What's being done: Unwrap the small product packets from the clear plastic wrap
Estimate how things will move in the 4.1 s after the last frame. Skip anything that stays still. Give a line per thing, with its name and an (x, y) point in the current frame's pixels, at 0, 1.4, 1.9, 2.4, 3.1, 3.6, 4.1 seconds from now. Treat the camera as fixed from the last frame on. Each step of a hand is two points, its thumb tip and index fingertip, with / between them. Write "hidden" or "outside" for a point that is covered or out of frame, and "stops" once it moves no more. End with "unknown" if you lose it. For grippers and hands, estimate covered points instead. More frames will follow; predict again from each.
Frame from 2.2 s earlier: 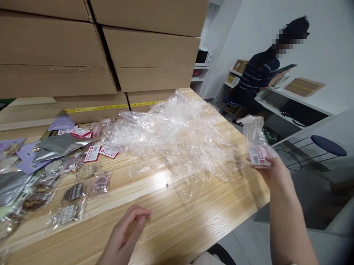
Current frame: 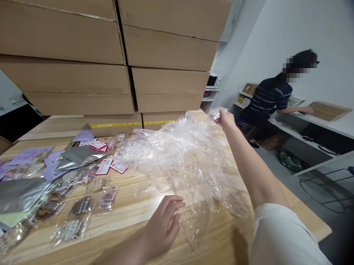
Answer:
red and white packet wrapped in plastic: (216, 116) (190, 124) stops
heap of crumpled clear plastic wrap: (180, 155) (159, 152) (145, 150) (118, 149) (119, 142) (102, 149) (105, 155)
left hand: (175, 217)/(186, 208) (145, 172)/(144, 166) (139, 169)/(137, 156) (136, 168)/(141, 151) (122, 161)/(126, 152) (138, 167)/(139, 150) (132, 173)/(131, 151)
right hand: (219, 110)/(217, 112) (203, 165)/(214, 146) (167, 141)/(170, 130) (127, 145)/(128, 141) (146, 157)/(148, 153) unknown

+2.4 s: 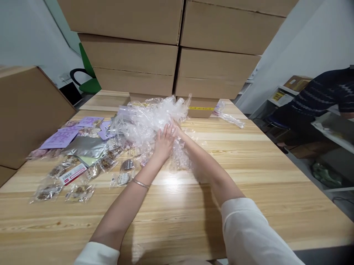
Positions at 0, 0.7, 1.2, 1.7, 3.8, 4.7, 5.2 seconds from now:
heap of crumpled clear plastic wrap: (155, 125) (156, 119) (147, 121) (155, 123) stops
clear plastic wrap sheet: hidden hidden hidden hidden outside (159, 245) (159, 229)
left hand: (169, 143)/(175, 129) (158, 136)/(160, 129) (173, 142)/(175, 128) (173, 144)/(174, 126) (133, 199)/(138, 176) (130, 191)/(127, 196) (82, 172)/(99, 150)
right hand: (162, 123)/(162, 120) (177, 137)/(178, 134) unknown

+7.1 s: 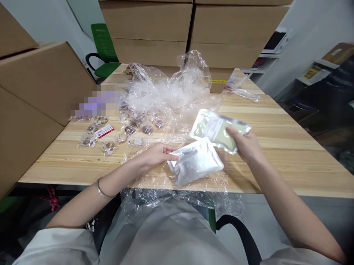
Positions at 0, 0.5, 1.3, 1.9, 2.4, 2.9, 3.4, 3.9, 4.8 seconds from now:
clear plastic wrap sheet: (180, 173) (180, 173) (172, 153) (175, 152) (174, 141) (180, 144) (184, 148) (182, 145) (185, 152)
silver foil pouch: (195, 161) (165, 151) (167, 141) (167, 141) (167, 141) (181, 144) (194, 148) (207, 151) (166, 152)
foil pouch of green powder: (220, 131) (188, 151) (182, 150) (182, 150) (182, 150) (183, 150) (186, 156) (183, 149) (190, 156)
left hand: (182, 159)/(186, 154) (176, 141)/(183, 142) (122, 154)/(133, 146) (146, 158)/(145, 168) (136, 150)/(137, 137) (155, 160)/(170, 147) (137, 153)/(140, 158) (145, 140)/(140, 144) (147, 151)/(148, 155)
right hand: (226, 128)/(226, 128) (196, 144)/(194, 149) (224, 176)/(212, 159) (211, 166)/(204, 171) (212, 147)/(217, 136) (207, 158)/(194, 150) (230, 153)/(222, 155) unknown

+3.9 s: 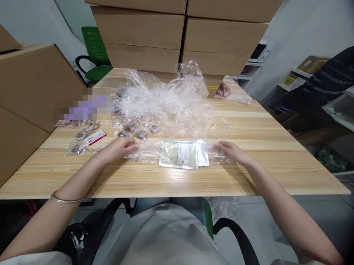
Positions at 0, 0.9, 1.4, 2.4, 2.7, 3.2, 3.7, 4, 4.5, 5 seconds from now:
clear plastic wrap sheet: (178, 152) (180, 160) (181, 161) (181, 155) (184, 156) (170, 156) (174, 155) (184, 156) (196, 165) (246, 133)
silver foil pouch: (202, 155) (161, 158) (162, 161) (201, 156) (201, 157) hidden hidden hidden hidden hidden
foil pouch of green powder: (179, 155) (186, 162) (187, 162) (181, 156) (184, 157) (174, 157) (176, 156) (184, 157) (196, 165) (247, 133)
left hand: (140, 146)/(135, 150) (142, 157)/(143, 161) (148, 172)/(159, 163) (173, 166)/(177, 149) (177, 167)/(180, 151) (158, 155)/(155, 160) (165, 161)/(166, 151) (187, 178)/(193, 157) (181, 159)/(192, 155) (181, 155)/(188, 142)

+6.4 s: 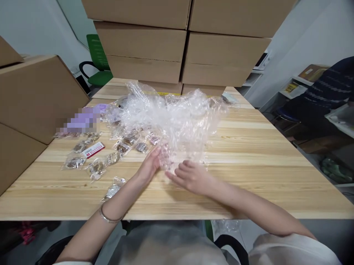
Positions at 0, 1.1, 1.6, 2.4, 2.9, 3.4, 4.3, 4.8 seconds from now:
clear plastic wrap sheet: (185, 147) (206, 199) (184, 186) (187, 182) (188, 181) (186, 179) (188, 183) (188, 175)
small clear packet with pale printed item: (113, 190) hidden hidden (116, 174) (153, 177) (196, 180) (190, 191) (190, 191)
left hand: (163, 147)/(170, 146) (134, 171)/(126, 182) (159, 157)/(157, 160) (120, 179)/(115, 173) (134, 158)/(130, 143) (197, 189)/(198, 169) (157, 204)/(162, 207) (149, 173)/(142, 183)
right hand: (178, 171)/(168, 173) (250, 182)/(229, 150) (191, 159)/(190, 156) (184, 183)/(177, 165) (172, 186)/(170, 163) (237, 188)/(230, 175) (222, 206)/(222, 205) (224, 176)/(231, 190)

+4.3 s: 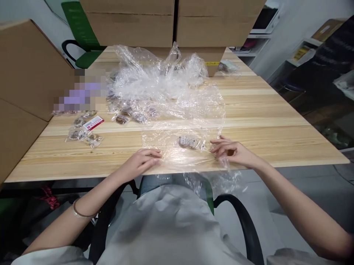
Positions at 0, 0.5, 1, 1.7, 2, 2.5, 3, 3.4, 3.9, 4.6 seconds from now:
clear plastic wrap sheet: (185, 140) (185, 137) (188, 136) (185, 135) (189, 135) (186, 139) (186, 140) (192, 137) (188, 136) (172, 137)
small clear packet with pale printed item: (188, 142) (188, 142) (188, 142) (186, 143) (188, 142) (187, 141) (187, 138) (188, 136) (195, 135) (181, 135)
left hand: (157, 160)/(163, 164) (149, 138)/(143, 148) (153, 148)/(165, 140) (146, 140)/(142, 145) (152, 152)/(161, 145) (152, 137)/(149, 140) (153, 136)/(154, 139) (163, 138)/(169, 130) (196, 154)/(196, 137) (183, 154)/(191, 145)
right hand: (217, 158)/(217, 159) (220, 136)/(227, 148) (220, 155)/(206, 138) (218, 139)/(225, 143) (219, 154)/(210, 142) (219, 139)/(221, 139) (223, 141)/(220, 141) (218, 144)/(221, 146) (212, 138)/(208, 131) (195, 139)/(185, 127)

